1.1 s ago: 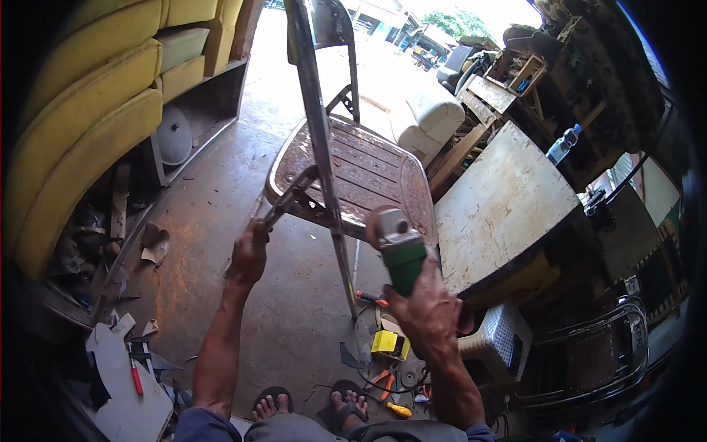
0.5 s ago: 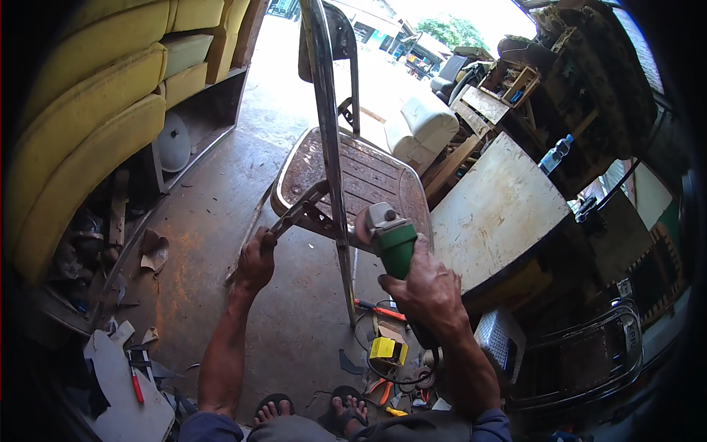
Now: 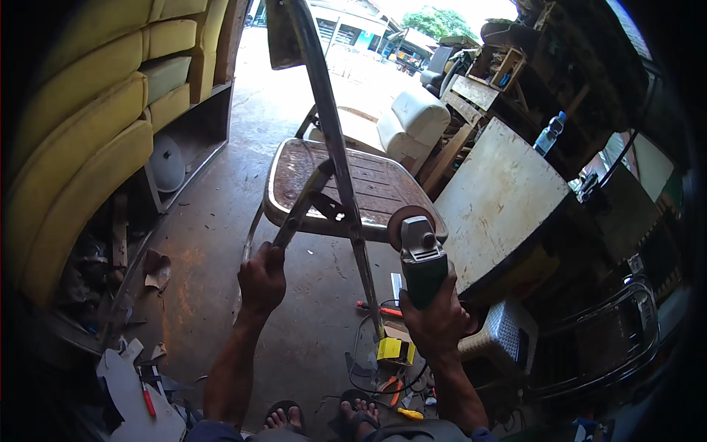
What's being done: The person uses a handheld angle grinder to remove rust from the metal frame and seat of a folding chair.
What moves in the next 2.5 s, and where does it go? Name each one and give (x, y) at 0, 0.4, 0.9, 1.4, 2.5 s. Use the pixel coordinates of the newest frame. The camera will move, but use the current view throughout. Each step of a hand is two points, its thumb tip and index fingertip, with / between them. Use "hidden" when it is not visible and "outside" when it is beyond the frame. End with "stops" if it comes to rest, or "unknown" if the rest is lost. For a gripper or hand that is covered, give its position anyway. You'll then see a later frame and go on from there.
rusty metal folding chair: (337, 190) (346, 185) (342, 180) (347, 182) (350, 173)
green angle grinder: (421, 256) (432, 245) (418, 235) (428, 228) (441, 229)
left hand: (277, 246)/(275, 256) (288, 243)/(284, 261) (288, 240)/(285, 257) (293, 246)/(289, 261) (291, 230)/(286, 251)
right hand: (404, 297)/(447, 263) (406, 289)/(452, 254) (401, 279)/(449, 242) (407, 272)/(458, 236) (410, 265)/(458, 243)

